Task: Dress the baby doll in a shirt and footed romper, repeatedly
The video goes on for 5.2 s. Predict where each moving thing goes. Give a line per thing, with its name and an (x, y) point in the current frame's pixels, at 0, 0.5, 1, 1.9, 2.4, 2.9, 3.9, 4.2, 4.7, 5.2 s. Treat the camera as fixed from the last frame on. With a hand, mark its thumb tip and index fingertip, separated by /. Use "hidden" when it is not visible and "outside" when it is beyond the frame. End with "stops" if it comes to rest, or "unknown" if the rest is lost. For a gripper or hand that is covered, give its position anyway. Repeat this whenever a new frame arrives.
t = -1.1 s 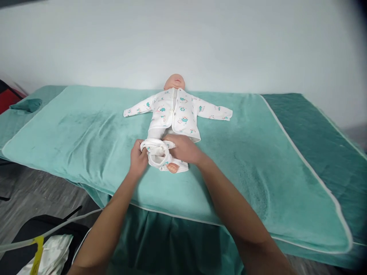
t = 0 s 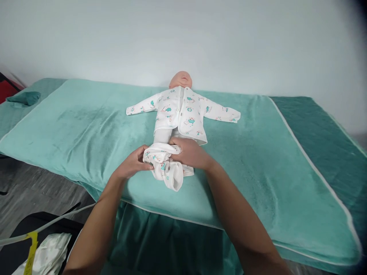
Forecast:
white patterned baby pants: (166, 163) (164, 167) (162, 155) (164, 148) (168, 155) stops
left hand: (155, 167)/(151, 155) (152, 162)/(153, 154) (152, 141)/(153, 136) (150, 128)/(152, 125) (156, 130)/(156, 124) (165, 131)/(166, 122) (141, 111)/(142, 118) (133, 118)/(131, 122) (147, 127)/(148, 122) (159, 138)/(161, 136)
right hand: (168, 155)/(169, 151) (172, 159)/(171, 159) (172, 152)/(173, 152) (169, 142)/(171, 139) (184, 132)/(187, 129) (185, 128)/(184, 131) (192, 120)/(196, 125) (233, 128)/(235, 134) (221, 134)/(222, 134) (184, 161)/(190, 154)

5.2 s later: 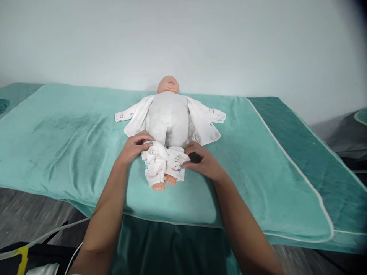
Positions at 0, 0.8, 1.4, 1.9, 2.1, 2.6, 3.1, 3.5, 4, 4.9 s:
white patterned baby pants: (164, 162) (165, 159) (165, 156) (167, 158) (170, 159) (169, 160) (170, 159) (169, 155) (172, 152) (169, 146)
left hand: (153, 145)/(155, 143) (152, 142)/(149, 142) (147, 135)/(148, 138) (151, 150)/(151, 149) (153, 154)/(152, 153) (153, 158)/(150, 157) (150, 148)/(146, 151) (145, 132)/(143, 138) (155, 142)/(152, 139) (152, 118)/(148, 117)
right hand: (181, 166)/(186, 159) (186, 149)/(189, 149) (183, 155)/(184, 152) (187, 148)/(190, 147) (190, 144)/(193, 144) (189, 144)/(187, 147) (196, 140)/(197, 150) (201, 134)/(198, 142) (198, 125)/(195, 134) (188, 120)/(191, 121)

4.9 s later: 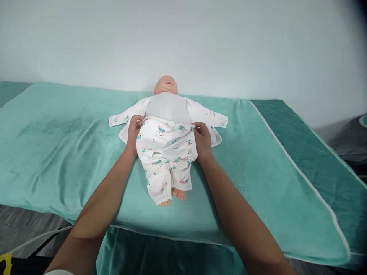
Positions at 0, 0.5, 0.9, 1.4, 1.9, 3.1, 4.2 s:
left hand: (148, 123)/(144, 122) (150, 121)/(148, 122) (149, 112)/(145, 114) (155, 106)/(149, 111) (151, 106)/(149, 106) (157, 125)/(157, 121) (151, 126)/(156, 125)
right hand: (188, 127)/(191, 127) (189, 122)/(188, 121) (183, 111)/(186, 114) (180, 107)/(184, 111) (178, 103)/(180, 104) (183, 122)/(183, 125) (187, 116)/(181, 120)

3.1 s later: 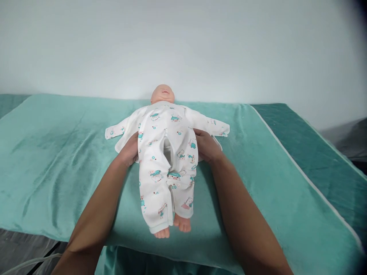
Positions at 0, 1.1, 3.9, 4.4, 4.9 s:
right hand: (182, 134)/(182, 137) (186, 129)/(180, 132) (175, 140)/(172, 136) unknown

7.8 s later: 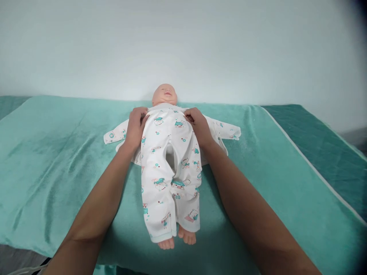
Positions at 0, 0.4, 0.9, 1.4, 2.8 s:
white patterned baby pants: (170, 168) (171, 168) (172, 162) (172, 159) (172, 159)
left hand: (150, 115)/(148, 116) (152, 110)/(148, 115) (149, 112)/(152, 109) (148, 127)/(149, 112) (155, 136)/(159, 134)
right hand: (183, 117)/(184, 120) (178, 112)/(183, 116) (178, 109)/(178, 108) (180, 126)/(177, 113) (183, 136)/(177, 135)

